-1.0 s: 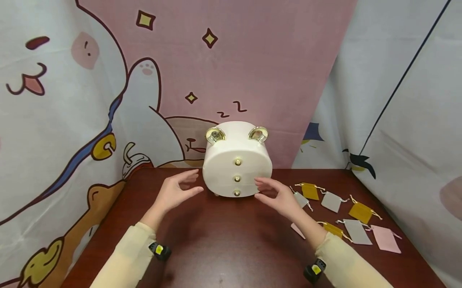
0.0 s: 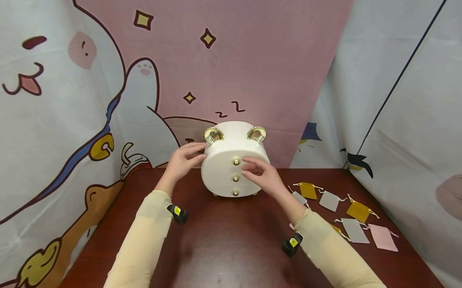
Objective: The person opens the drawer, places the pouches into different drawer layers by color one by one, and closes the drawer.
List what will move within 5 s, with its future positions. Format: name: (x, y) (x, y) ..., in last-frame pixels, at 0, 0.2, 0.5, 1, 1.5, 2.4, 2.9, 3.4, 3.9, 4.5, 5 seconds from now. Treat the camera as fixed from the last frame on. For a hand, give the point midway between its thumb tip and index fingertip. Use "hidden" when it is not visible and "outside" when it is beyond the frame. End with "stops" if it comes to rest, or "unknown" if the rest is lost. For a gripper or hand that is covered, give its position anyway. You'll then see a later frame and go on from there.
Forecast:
cream drawer with gold knob: (236, 161) (236, 161) (236, 161) (236, 161) (236, 160) (237, 167) (238, 173) (238, 178) (238, 181) stops
right hand: (247, 166) (246, 165) (245, 164) (241, 163) (240, 163) (243, 176) (243, 183) (243, 191) (243, 198) (246, 201) (267, 203)

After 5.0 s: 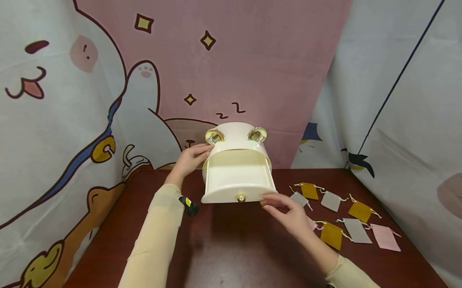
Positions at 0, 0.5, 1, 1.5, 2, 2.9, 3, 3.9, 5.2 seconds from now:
mustard yellow drawstring pouch: (331, 235) (331, 235) (331, 235) (331, 235) (331, 235) (330, 235) (331, 235) (334, 236) (306, 195)
right hand: (269, 204) (298, 205) (323, 209) (333, 217) (336, 223) (335, 228) (336, 228) (340, 224) (314, 182)

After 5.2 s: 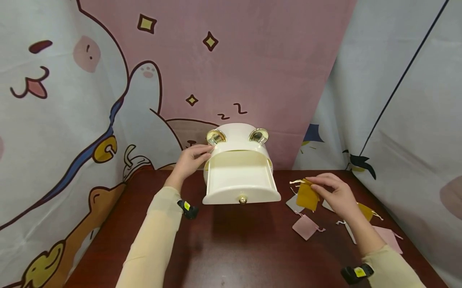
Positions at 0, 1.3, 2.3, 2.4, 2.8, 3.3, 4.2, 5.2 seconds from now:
mustard yellow drawstring pouch: (308, 196) (265, 163) (232, 174) stops
right hand: (316, 183) (270, 150) (237, 153) (238, 153) (259, 156) (293, 159) (335, 187) (362, 202)

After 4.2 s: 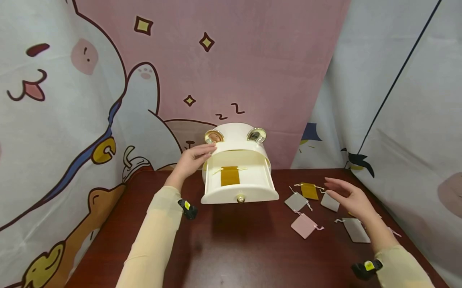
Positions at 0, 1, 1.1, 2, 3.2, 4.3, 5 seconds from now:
mustard yellow drawstring pouch: (362, 210) (362, 210) (362, 210) (359, 210) (358, 210) (358, 201) (328, 189)
right hand: (333, 185) (360, 200) (361, 200) (369, 205) (369, 207) (372, 192) (339, 181)

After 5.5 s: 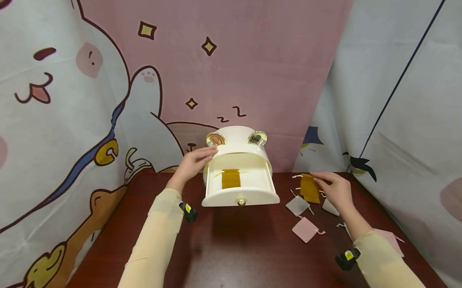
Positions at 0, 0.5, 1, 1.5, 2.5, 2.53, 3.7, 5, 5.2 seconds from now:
mustard yellow drawstring pouch: (310, 188) (294, 176) (277, 167) (259, 170) (246, 182) stops
right hand: (319, 176) (305, 166) (288, 156) (268, 159) (255, 162) (256, 161) (295, 170) (313, 185) (313, 187)

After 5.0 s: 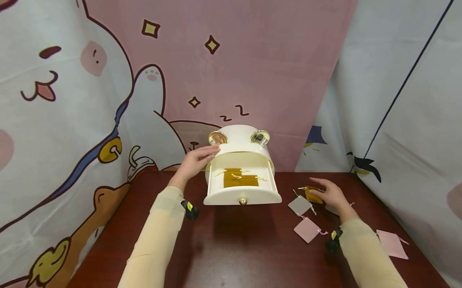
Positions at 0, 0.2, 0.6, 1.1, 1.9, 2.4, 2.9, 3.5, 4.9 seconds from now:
mustard yellow drawstring pouch: (313, 195) (313, 195) (313, 193) (312, 194) (312, 195) (312, 196) (311, 193) (309, 185) (286, 161)
right hand: (316, 185) (316, 187) (316, 190) (317, 191) (320, 192) (322, 191) (323, 185) (321, 176) (300, 150)

